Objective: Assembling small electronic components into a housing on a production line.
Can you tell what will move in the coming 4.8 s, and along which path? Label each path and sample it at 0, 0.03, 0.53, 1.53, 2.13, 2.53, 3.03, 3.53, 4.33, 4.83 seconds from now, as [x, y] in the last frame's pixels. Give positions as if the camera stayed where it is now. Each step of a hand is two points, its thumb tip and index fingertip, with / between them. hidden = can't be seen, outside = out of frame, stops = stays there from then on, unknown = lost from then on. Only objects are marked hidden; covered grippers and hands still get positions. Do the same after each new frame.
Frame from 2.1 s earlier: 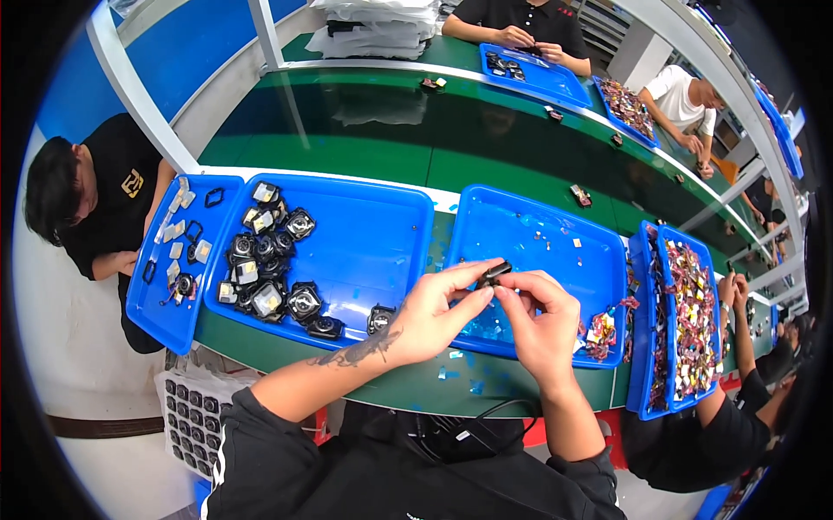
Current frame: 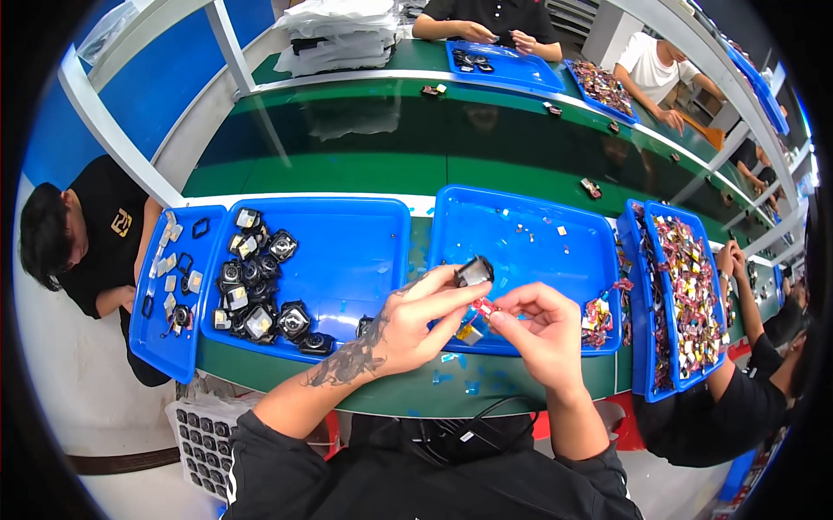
black watch housing: [474, 272] [474, 276] [488, 302] [468, 294] [506, 171] [608, 183] stops
black watch housing: [294, 318] [294, 318] [294, 318] [294, 318] [293, 319] [310, 247] [444, 263] [462, 312] [452, 308] [447, 306]
red circuit board with battery: [480, 311] [481, 312] [488, 303] [476, 294] [503, 166] [607, 181] stops
red circuit board with battery: hidden hidden hidden hidden hidden hidden [588, 301] [498, 312] hidden hidden
left hand: [465, 310]/[485, 286] [464, 310]/[487, 286] [474, 325]/[483, 311] [473, 312]/[475, 271] [303, 333]/[288, 300] [288, 222]/[323, 220] [447, 256]/[459, 246] [482, 328]/[501, 314] [457, 314]/[459, 310] [454, 324]/[454, 319]
right hand: [494, 318]/[496, 305] [495, 320]/[497, 308] [489, 325]/[503, 306] [481, 310]/[501, 263] [492, 176]/[507, 157] [547, 165]/[554, 156] [580, 296]/[582, 285] [506, 297]/[496, 288] [485, 319]/[490, 316] [479, 318]/[489, 315]

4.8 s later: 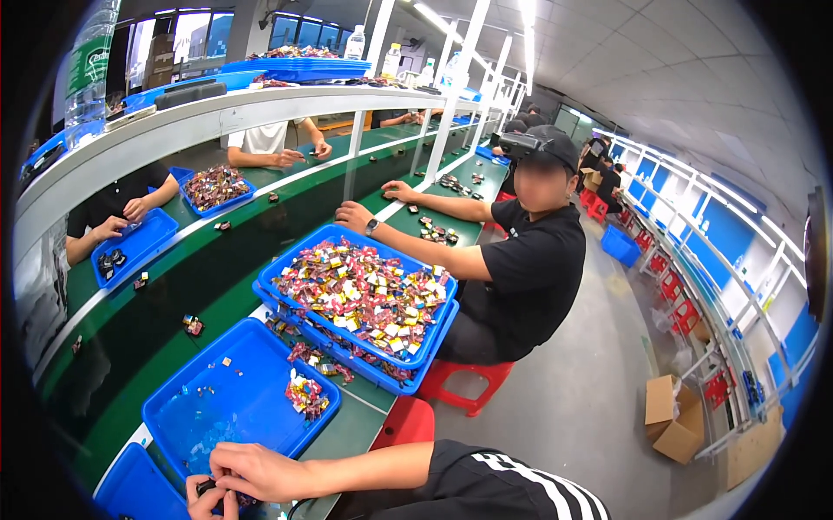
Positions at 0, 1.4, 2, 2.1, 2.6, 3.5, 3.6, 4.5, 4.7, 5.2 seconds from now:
black watch housing: [208, 490] [196, 469] [189, 473] [188, 474] [181, 478] [193, 466] [193, 465] [177, 469] [186, 472] [200, 471]
red circuit board with battery: hidden [218, 479] hidden hidden hidden [196, 485] [196, 484] [202, 482] [207, 483] [208, 476]
left hand: [230, 494]/[229, 490] [200, 466]/[191, 450] [212, 482]/[192, 454] [193, 495]/[183, 471] [186, 489]/[175, 467] [216, 480]/[201, 450] [218, 481]/[202, 452] [215, 484]/[201, 460] [220, 486]/[210, 464] [226, 480]/[222, 460]
right hand: [225, 483]/[227, 475] [238, 478]/[235, 471] [208, 470]/[204, 465] [188, 487]/[187, 484] [199, 484]/[193, 475] [211, 471]/[207, 466] [212, 472]/[207, 467] [226, 473]/[221, 467] [227, 470]/[219, 464] [229, 474]/[216, 453]

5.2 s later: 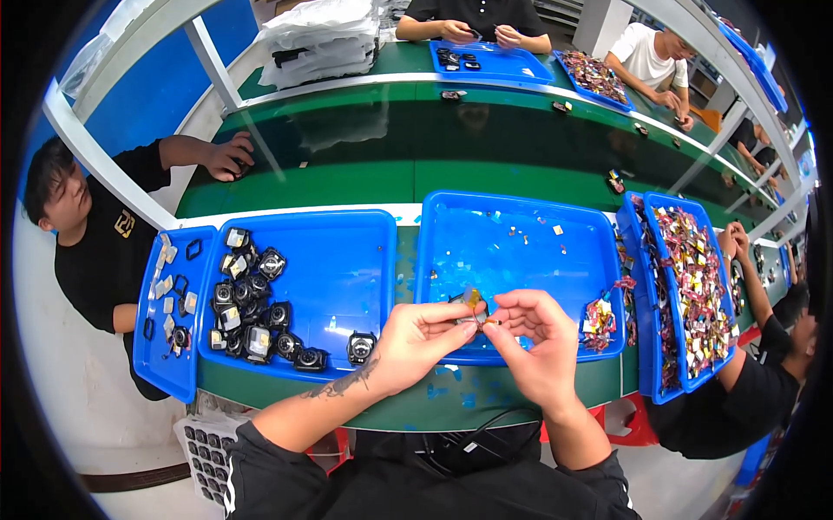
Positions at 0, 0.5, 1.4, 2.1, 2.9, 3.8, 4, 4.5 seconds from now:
black watch housing: [471, 307] [475, 312] [506, 176] [581, 190] stops
black watch housing: [362, 347] [362, 347] [364, 350] [468, 314] [461, 299] [451, 289] [459, 309] [445, 303]
red circuit board with battery: [478, 318] [470, 321] [501, 172] [578, 187] stops
red circuit board with battery: hidden hidden hidden hidden [605, 308] [519, 342] [516, 329] [501, 326]
left hand: [473, 329]/[484, 307] [474, 335]/[479, 287] [367, 356]/[364, 322] [454, 335]/[450, 312] [445, 297]/[442, 268] [461, 304]/[463, 276] [481, 338]/[486, 322] [446, 326]/[447, 322]
right hand: [485, 328]/[497, 301] [489, 330]/[503, 274] [501, 182]/[512, 160] [472, 288]/[457, 301] [618, 303]/[612, 301] [524, 319]/[520, 300] [492, 329]/[492, 317] [468, 324]/[476, 315]

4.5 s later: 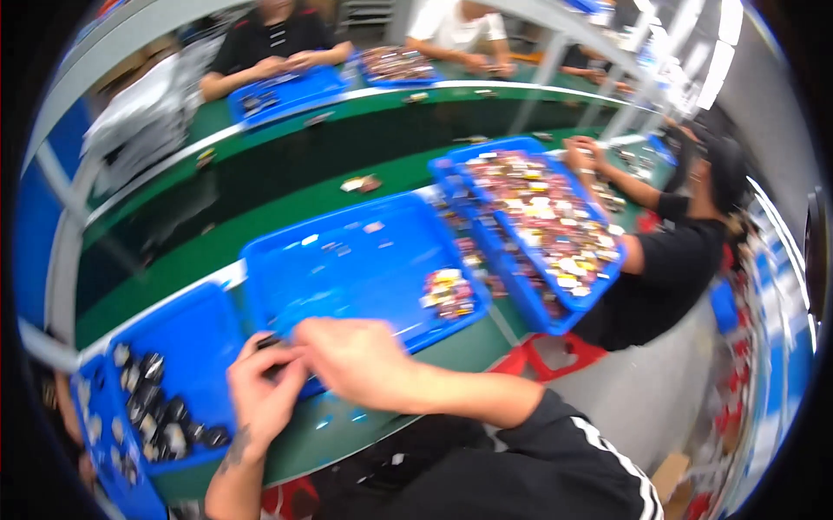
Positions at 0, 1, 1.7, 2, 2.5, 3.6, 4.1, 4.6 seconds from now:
black watch housing: [271, 346] [281, 330] [278, 334] [283, 340] [258, 346] [285, 348] [289, 324] [342, 184]
red circuit board with battery: [308, 354] [272, 361] [273, 366] [287, 372] [276, 359] [288, 359] [288, 323] [339, 181]
left hand: [299, 362]/[298, 358] [309, 351]/[303, 311] [306, 355]/[304, 314] [311, 358]/[312, 320] [302, 363]/[308, 337] [319, 365]/[321, 337] [295, 350]/[278, 309] unknown
right hand: [310, 353]/[311, 342] [308, 339]/[297, 326] [312, 342]/[309, 338] [312, 344]/[321, 329] [323, 358]/[320, 335] [330, 354]/[333, 324] [324, 321]/[318, 292] [345, 186]/[358, 168]

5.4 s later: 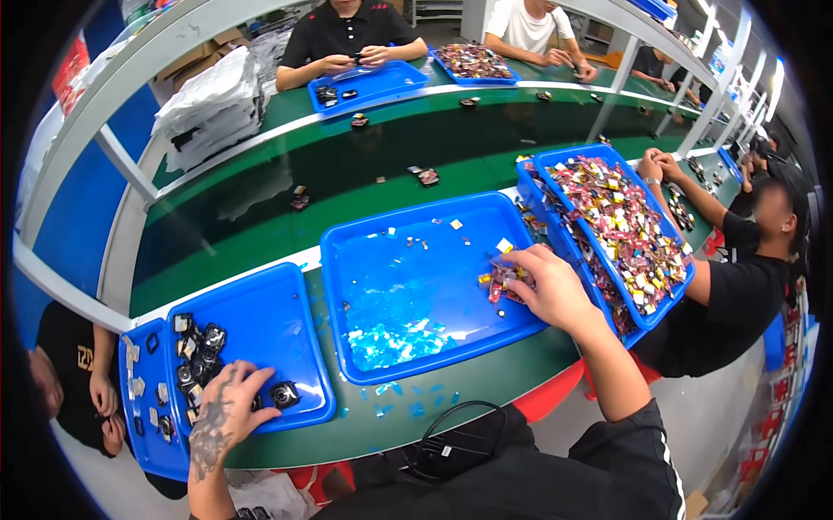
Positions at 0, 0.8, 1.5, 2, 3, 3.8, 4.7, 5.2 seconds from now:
black watch housing: [284, 394] [344, 311] [359, 330] [376, 334] [391, 320] [398, 326] [392, 338] [401, 337]
red circuit board with battery: hidden [505, 244] [497, 292] [416, 349] [406, 343] [411, 350] stops
left hand: [276, 416]/[268, 379] [333, 313]/[347, 308] [359, 325]/[359, 310] [394, 354]/[395, 344] [378, 348]/[377, 308] [381, 354]/[381, 314] [381, 358]/[383, 339] [395, 358]/[405, 348]
right hand: [515, 281]/[511, 265] [495, 241]/[496, 230] [474, 279]/[478, 269] [396, 341]/[404, 331] [391, 341]/[385, 332] [390, 343]/[397, 335] [403, 350]/[400, 342] [404, 351]/[407, 330]

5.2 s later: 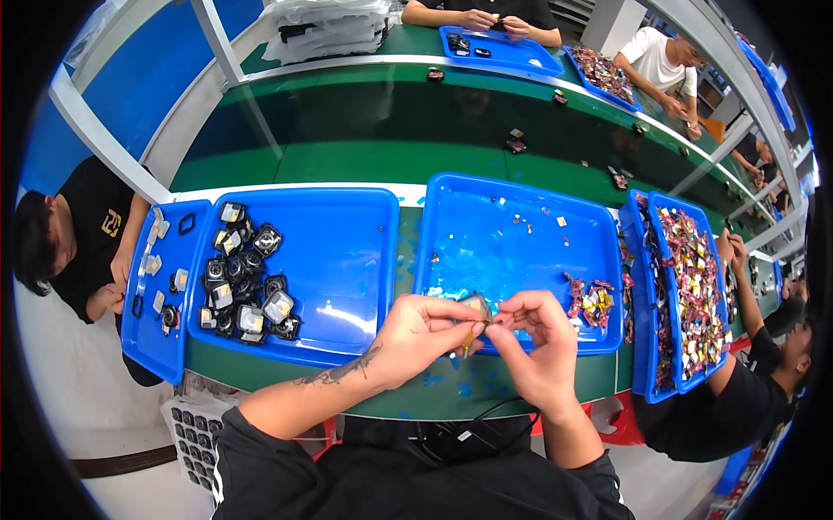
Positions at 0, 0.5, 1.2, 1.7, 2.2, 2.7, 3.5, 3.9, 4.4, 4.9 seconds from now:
black watch housing: [475, 308] [481, 305] [473, 149] [499, 157] stops
black watch housing: [277, 307] [277, 307] [269, 300] [376, 246] [441, 266] [452, 262] [443, 279] [444, 284] [426, 287] [429, 270]
red circuit board with battery: [479, 324] [479, 320] [467, 145] [498, 153] stops
red circuit board with battery: hidden hidden hidden [579, 293] [578, 294] [540, 296] [454, 304] [441, 301] [447, 299] [453, 296]
left hand: [473, 330]/[483, 322] [473, 327]/[490, 299] [289, 314]/[276, 293] [377, 235]/[387, 233] [439, 267]/[442, 235] [464, 302]/[483, 279] [446, 313]/[444, 300] [443, 316]/[439, 306] [432, 316]/[434, 303] [448, 293]/[452, 284]
right hand: [491, 326]/[504, 307] [492, 319]/[512, 294] [471, 156]/[489, 137] [562, 161]/[559, 158] [582, 290]/[588, 280] [543, 304]/[539, 285] [468, 301]/[470, 298] [463, 311]/[472, 301] [449, 305]/[456, 298] [499, 285]/[487, 267]

